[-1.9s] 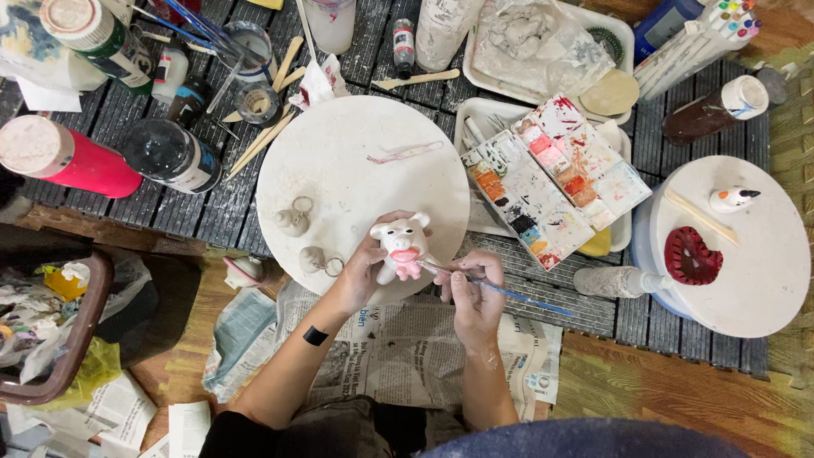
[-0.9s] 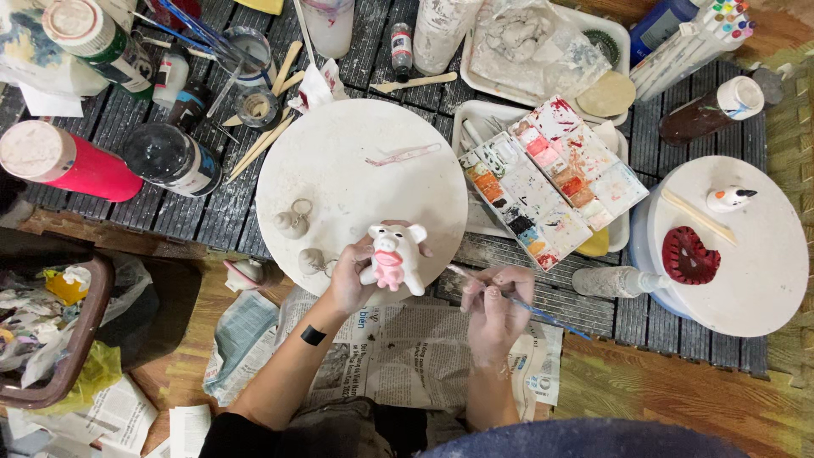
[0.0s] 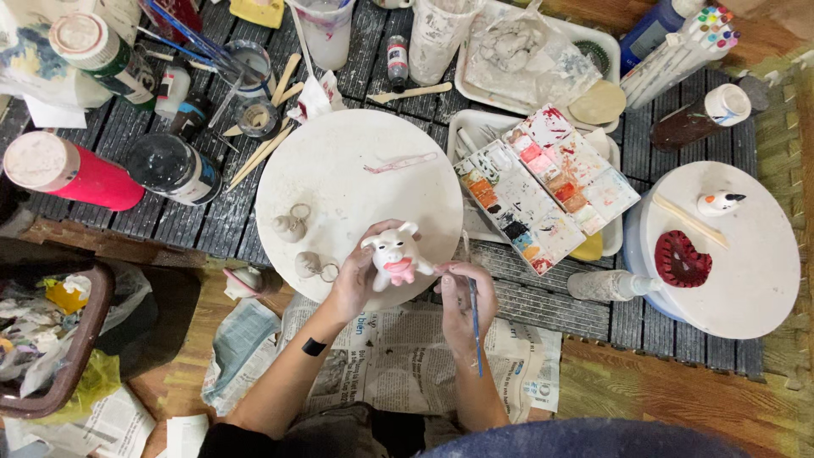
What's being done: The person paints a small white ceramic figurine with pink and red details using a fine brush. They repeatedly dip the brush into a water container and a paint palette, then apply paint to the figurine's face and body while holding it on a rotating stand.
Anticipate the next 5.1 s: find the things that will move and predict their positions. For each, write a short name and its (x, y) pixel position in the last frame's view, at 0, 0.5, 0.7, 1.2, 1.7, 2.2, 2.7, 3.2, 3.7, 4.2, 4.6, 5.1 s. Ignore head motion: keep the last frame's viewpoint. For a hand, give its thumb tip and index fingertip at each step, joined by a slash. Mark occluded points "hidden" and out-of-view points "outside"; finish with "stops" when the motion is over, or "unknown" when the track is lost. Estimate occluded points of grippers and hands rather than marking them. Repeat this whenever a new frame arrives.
white and pink ceramic figurine: (396, 256) (389, 255) (391, 249) (386, 241) (385, 235) (385, 244) (386, 248) (389, 250) (391, 250) (391, 251) (391, 252) (395, 261)
blue paintbrush with pale bristles: (474, 305) (457, 263) (453, 250) (454, 255) (453, 251) (451, 250) (448, 250) (454, 253) (455, 253) (449, 255) (457, 250) (466, 257)
left hand: (371, 249)/(402, 225) (372, 252)/(392, 224) (377, 252)/(392, 222) (367, 243)/(376, 215) (358, 246)/(360, 212) (360, 252)/(365, 228) (364, 260)/(361, 237) (367, 257)/(362, 236) (362, 256)/(358, 242) (364, 257)/(358, 239) (367, 260)/(362, 243) (364, 244)/(396, 233)
right hand: (445, 276)/(453, 267) (417, 242)/(431, 225) (415, 231)/(427, 213) (416, 233)/(432, 225) (423, 226)/(431, 222) (416, 227)/(424, 218) (415, 229)/(420, 220) (414, 230)/(424, 223) (413, 228)/(423, 222) (415, 230)/(422, 225) (416, 229)/(430, 226) (428, 236)/(435, 237)

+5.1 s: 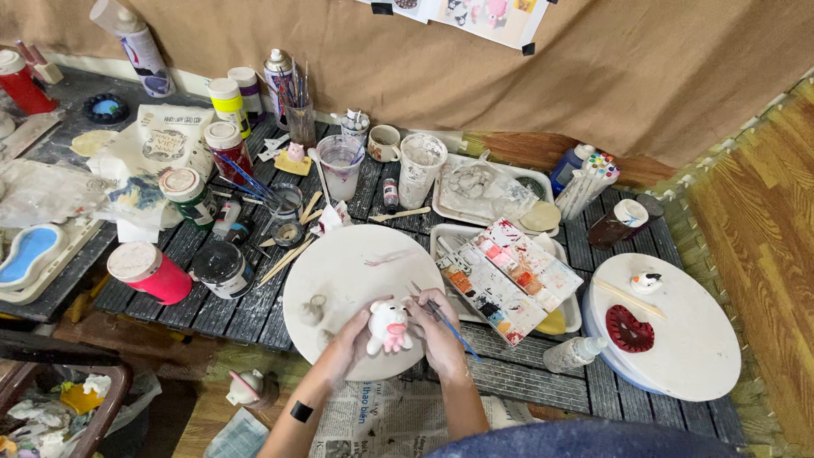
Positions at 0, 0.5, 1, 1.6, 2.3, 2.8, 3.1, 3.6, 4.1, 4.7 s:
white and pink ceramic figurine: (389, 326) (389, 333) (387, 335) (382, 334) (378, 343) stops
blue paintbrush with pale bristles: (444, 321) (452, 326) (448, 325) (461, 334) (549, 308) (559, 264) (547, 252) (547, 245) (557, 244) (558, 246)
left hand: (365, 309)/(389, 306) (365, 320)/(388, 319) (363, 328)/(388, 317) (361, 321)/(390, 310) (362, 330)/(391, 321) stops
right hand: (414, 305)/(419, 306) (420, 314)/(427, 313) (432, 300)/(425, 297) (449, 327)/(436, 319) (522, 301)/(527, 303) (545, 256)/(541, 258) (531, 248)/(534, 252) (531, 241)/(534, 245) (541, 241)/(542, 247) (539, 240)/(539, 249)

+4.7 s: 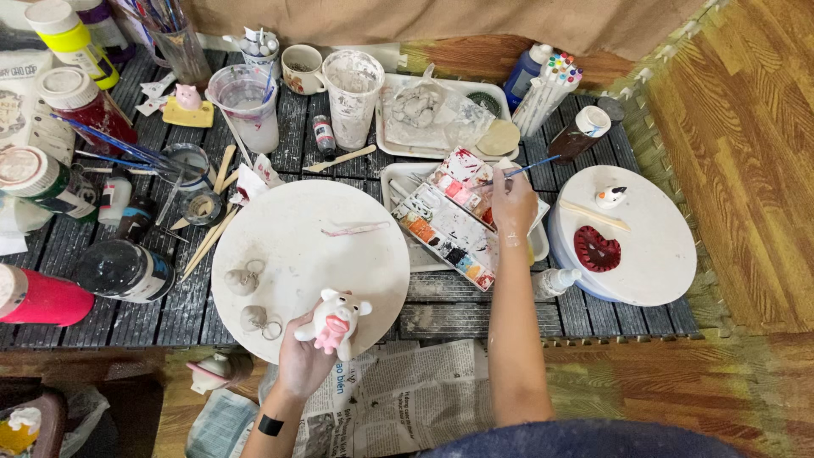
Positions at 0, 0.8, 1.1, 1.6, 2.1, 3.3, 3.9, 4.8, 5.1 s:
white and pink ceramic figurine: (334, 321) (335, 323) (333, 327) (345, 336) stops
blue paintbrush with pale bristles: (516, 172) (510, 180) (499, 211) (424, 290) (435, 300) (433, 305) stops
left hand: (310, 312)/(342, 293) (313, 313)/(342, 293) (314, 310)/(345, 293) (303, 313)/(355, 305) stops
right hand: (496, 169)/(497, 178) (493, 183)/(496, 180) (491, 210)/(488, 205) (390, 295)/(389, 291) (388, 303)/(389, 300) stops

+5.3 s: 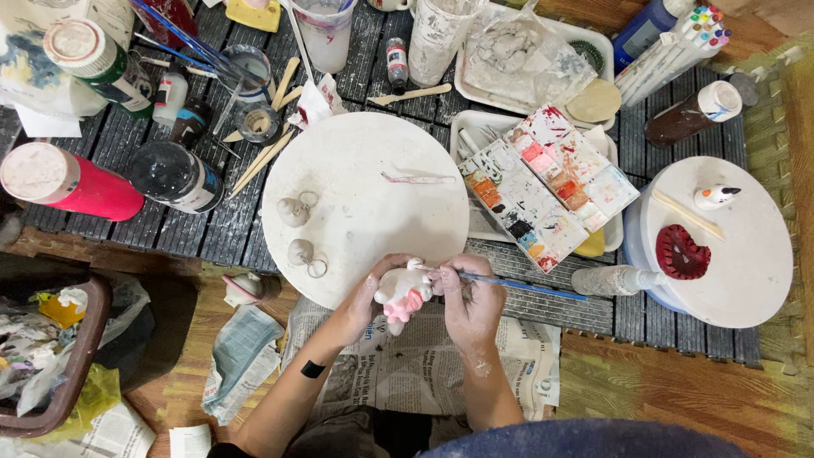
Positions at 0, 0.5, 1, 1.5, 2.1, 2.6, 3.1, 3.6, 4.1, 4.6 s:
white and pink ceramic figurine: (403, 295) (404, 295) (403, 294) (404, 293) (404, 292) (404, 293) (401, 291) (397, 283) (391, 273) (395, 272)
blue paintbrush with pale bristles: (501, 282) (502, 284) (507, 287) (502, 298) (498, 298) (495, 303) (533, 276) (470, 75) (280, 32) hidden
left hand: (372, 272)/(413, 260) (373, 273)/(413, 261) (373, 272)/(414, 261) (371, 274)/(413, 262) (370, 273)/(412, 261) (372, 275)/(413, 261) (366, 267)/(412, 259) (361, 253)/(407, 253) (356, 246)/(401, 245) (360, 248)/(407, 248)
right hand: (446, 268)/(448, 265) (447, 269)/(449, 265) (456, 272)/(455, 267) (445, 275)/(449, 271) (439, 274)/(447, 268) (437, 272)/(443, 267) (480, 256)/(486, 249) (434, 70)/(440, 67) (246, 42)/(252, 34) (206, 17)/outside

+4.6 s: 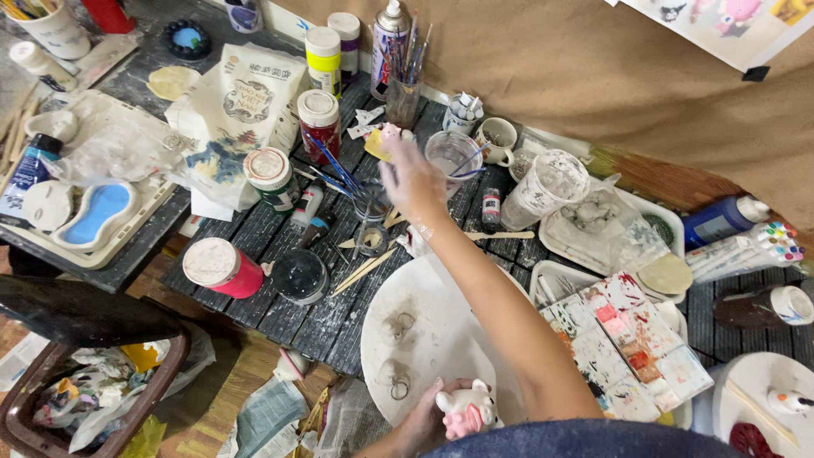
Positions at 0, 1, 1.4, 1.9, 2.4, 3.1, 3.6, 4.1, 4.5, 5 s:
white and pink ceramic figurine: (468, 410) (469, 409) (468, 408) (466, 412) (461, 414) (462, 423) (458, 420) stops
fine blue paintbrush with white-tipped handle: (333, 181) (403, 138) (408, 137) (411, 160) (606, 272) (696, 360) (704, 363) (712, 369) (706, 360) (713, 369)
right hand: (379, 168)/(383, 152) (387, 155)/(387, 141) (393, 154)/(393, 153) (406, 174)/(403, 173) (581, 274)/(578, 274) (683, 351)/(691, 353) (687, 354)/(690, 356) stops

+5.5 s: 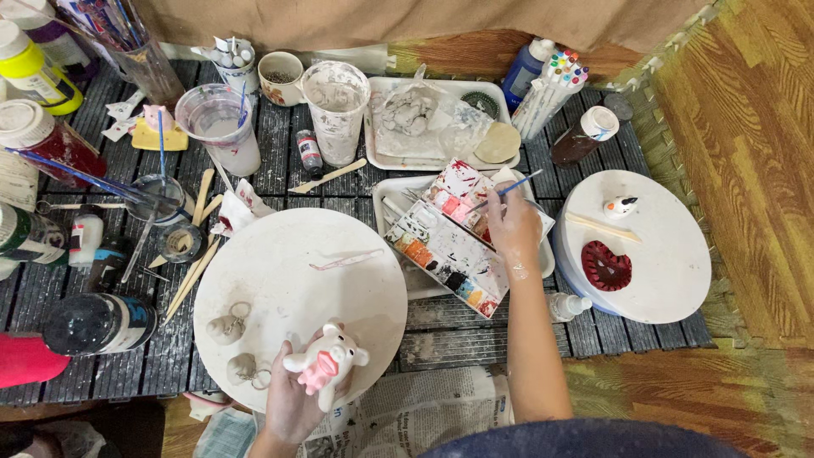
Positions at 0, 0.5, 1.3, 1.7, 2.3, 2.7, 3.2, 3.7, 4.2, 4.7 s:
white and pink ceramic figurine: (326, 363) (326, 363) (326, 364) (328, 363) (340, 371) (345, 370) (348, 370) stops
fine blue paintbrush with white-tipped handle: (507, 190) (505, 189) (512, 183) (501, 213) (436, 339) (442, 339) (441, 353) (437, 345) (435, 354) (432, 353)
left hand: (286, 343)/(333, 329) (287, 344)/(334, 329) (287, 347)/(333, 331) (289, 342)/(337, 328) (299, 354)/(343, 334) (304, 352)/(349, 332) (307, 356)/(351, 334) (312, 355)/(354, 336) stops
right hand: (492, 192)/(498, 192) (490, 192)/(495, 193) (492, 189)/(498, 191) (496, 217)/(483, 215) (383, 336)/(388, 332) (395, 335)/(397, 333) (391, 344)/(392, 336) (386, 339)/(386, 337) (382, 343)/(380, 338) (379, 343)/(376, 337)

